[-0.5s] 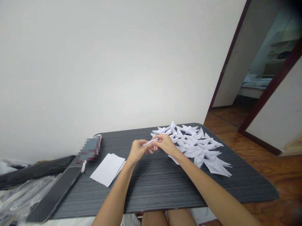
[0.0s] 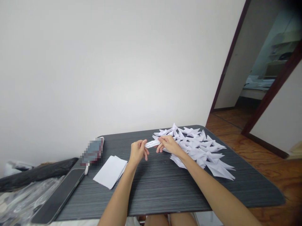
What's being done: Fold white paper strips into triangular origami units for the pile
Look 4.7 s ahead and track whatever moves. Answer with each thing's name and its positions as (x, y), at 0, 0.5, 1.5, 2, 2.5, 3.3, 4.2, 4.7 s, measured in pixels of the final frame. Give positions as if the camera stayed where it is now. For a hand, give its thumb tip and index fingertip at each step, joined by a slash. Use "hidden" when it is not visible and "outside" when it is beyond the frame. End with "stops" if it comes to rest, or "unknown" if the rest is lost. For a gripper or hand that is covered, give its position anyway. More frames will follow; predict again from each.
white origami paper boat: (152, 144) (152, 143) (150, 139) (152, 139) (167, 129) hidden hidden hidden
left hand: (147, 140)/(147, 148) (154, 143)/(153, 148) (145, 139)/(146, 143) (146, 141)/(147, 142) (142, 140)/(144, 140) (142, 156)/(142, 155) (114, 195)/(113, 184) (114, 194)/(114, 183)
right hand: (157, 138)/(158, 145) (154, 144)/(154, 144) (157, 138)/(157, 145) (160, 139)/(159, 146) (174, 129)/(173, 130) (218, 175)/(214, 172) (206, 192)/(196, 182) (208, 192)/(199, 185)

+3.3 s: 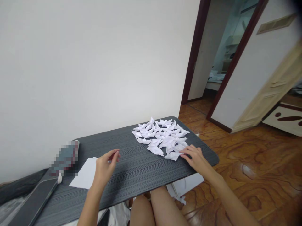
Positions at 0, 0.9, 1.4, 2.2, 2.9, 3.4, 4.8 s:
white origami paper sheet: (86, 173) (86, 173) (89, 177) (90, 178) (134, 179) (135, 149) (134, 164)
left hand: (119, 153)/(120, 152) (93, 195)/(92, 186) (93, 194)/(93, 184) (92, 193)/(93, 186) (121, 179)/(122, 184) (128, 157)/(130, 157) (131, 167)/(132, 162)
right hand: (182, 155)/(179, 154) (171, 170)/(165, 165) (172, 169)/(167, 166) (172, 171)/(167, 167) (162, 173)/(158, 162) (138, 151)/(137, 154) (140, 165)/(137, 164)

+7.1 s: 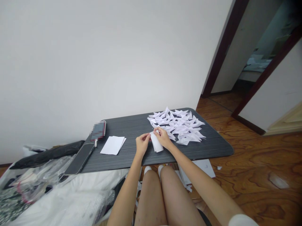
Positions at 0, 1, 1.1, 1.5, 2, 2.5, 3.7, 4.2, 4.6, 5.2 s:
white origami paper sheet: (156, 142) (157, 143) (157, 142) (156, 143) (152, 142) (144, 140) (151, 144) (147, 145) (151, 137) (152, 141)
left hand: (151, 135)/(151, 134) (152, 136)/(152, 135) (152, 136)/(153, 136) (150, 135)/(151, 136) (146, 135)/(147, 135) (136, 134)/(138, 134) (150, 138)/(150, 141) (144, 138)/(147, 134) (149, 137)/(149, 137) (148, 139)/(149, 137)
right hand: (154, 132)/(154, 132) (154, 133)/(153, 133) (154, 133)/(154, 133) (154, 132)/(153, 132) (152, 139)/(152, 140) (151, 149)/(153, 149) (154, 139)/(152, 144) (153, 141)/(152, 145) (154, 138)/(153, 136) (154, 139)/(151, 137)

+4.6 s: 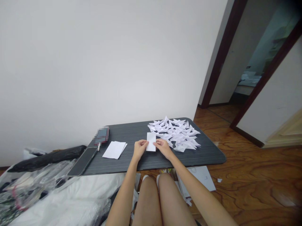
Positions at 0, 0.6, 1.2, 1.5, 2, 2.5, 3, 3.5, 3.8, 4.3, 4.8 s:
white origami paper sheet: (151, 142) (151, 146) (152, 148) (152, 148) (153, 149) (152, 149) (154, 152) (154, 149) (156, 147) (156, 148) (156, 149)
left hand: (148, 142)/(149, 143) (148, 144)/(149, 142) (148, 144)/(150, 141) (148, 143)/(149, 146) (149, 144)/(150, 146) (149, 145)/(150, 147) (151, 147)/(152, 149) (153, 148)/(153, 143) (153, 151)/(155, 143) (152, 148)/(155, 143) (152, 149)/(153, 147)
right hand: (153, 143)/(152, 142) (153, 144)/(150, 143) (155, 145)/(151, 145) (156, 145)/(152, 147) (158, 146)/(154, 150) (157, 146)/(154, 150) (152, 146)/(152, 148) (155, 143)/(153, 146) (158, 141)/(157, 144) (155, 142)/(153, 145) (155, 143)/(153, 145)

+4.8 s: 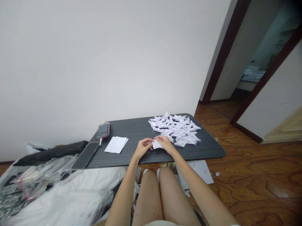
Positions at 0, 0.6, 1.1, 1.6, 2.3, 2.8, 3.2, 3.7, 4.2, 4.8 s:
white origami paper sheet: (157, 144) (153, 140) (156, 142) (155, 143) (156, 143) (156, 145) (155, 145) (156, 145) (150, 140) (152, 142)
left hand: (153, 144)/(154, 142) (150, 140)/(151, 139) (151, 142)/(152, 141) (151, 141)/(151, 142) (153, 143)/(153, 143) (154, 143)/(154, 144) (152, 142)/(153, 138) (152, 144)/(153, 137) (146, 139)/(147, 139) (150, 141)/(151, 141)
right hand: (156, 138)/(154, 140) (153, 142)/(153, 139) (156, 138)/(154, 138) (155, 138)/(156, 139) (155, 138)/(158, 140) (155, 139)/(158, 141) (155, 140)/(153, 138) (154, 145)/(153, 140) (155, 143)/(152, 135) (154, 140)/(152, 142)

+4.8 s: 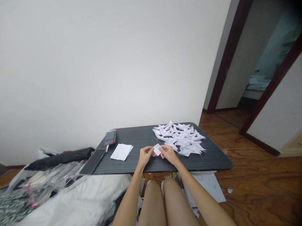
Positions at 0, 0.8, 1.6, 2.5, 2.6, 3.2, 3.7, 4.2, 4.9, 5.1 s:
left hand: (155, 148)/(156, 149) (154, 148)/(156, 149) (155, 149)/(156, 153) (156, 150)/(156, 156) (152, 148)/(154, 153) (157, 153)/(158, 151) (153, 149)/(155, 147) (155, 152)/(158, 150) stops
right hand: (159, 148)/(156, 150) (160, 152)/(155, 151) (159, 151)/(157, 150) (159, 149)/(159, 153) (163, 145)/(161, 149) (158, 151)/(155, 147) (160, 149)/(157, 146) (160, 149)/(159, 142) (157, 151)/(157, 144) (157, 152)/(157, 144)

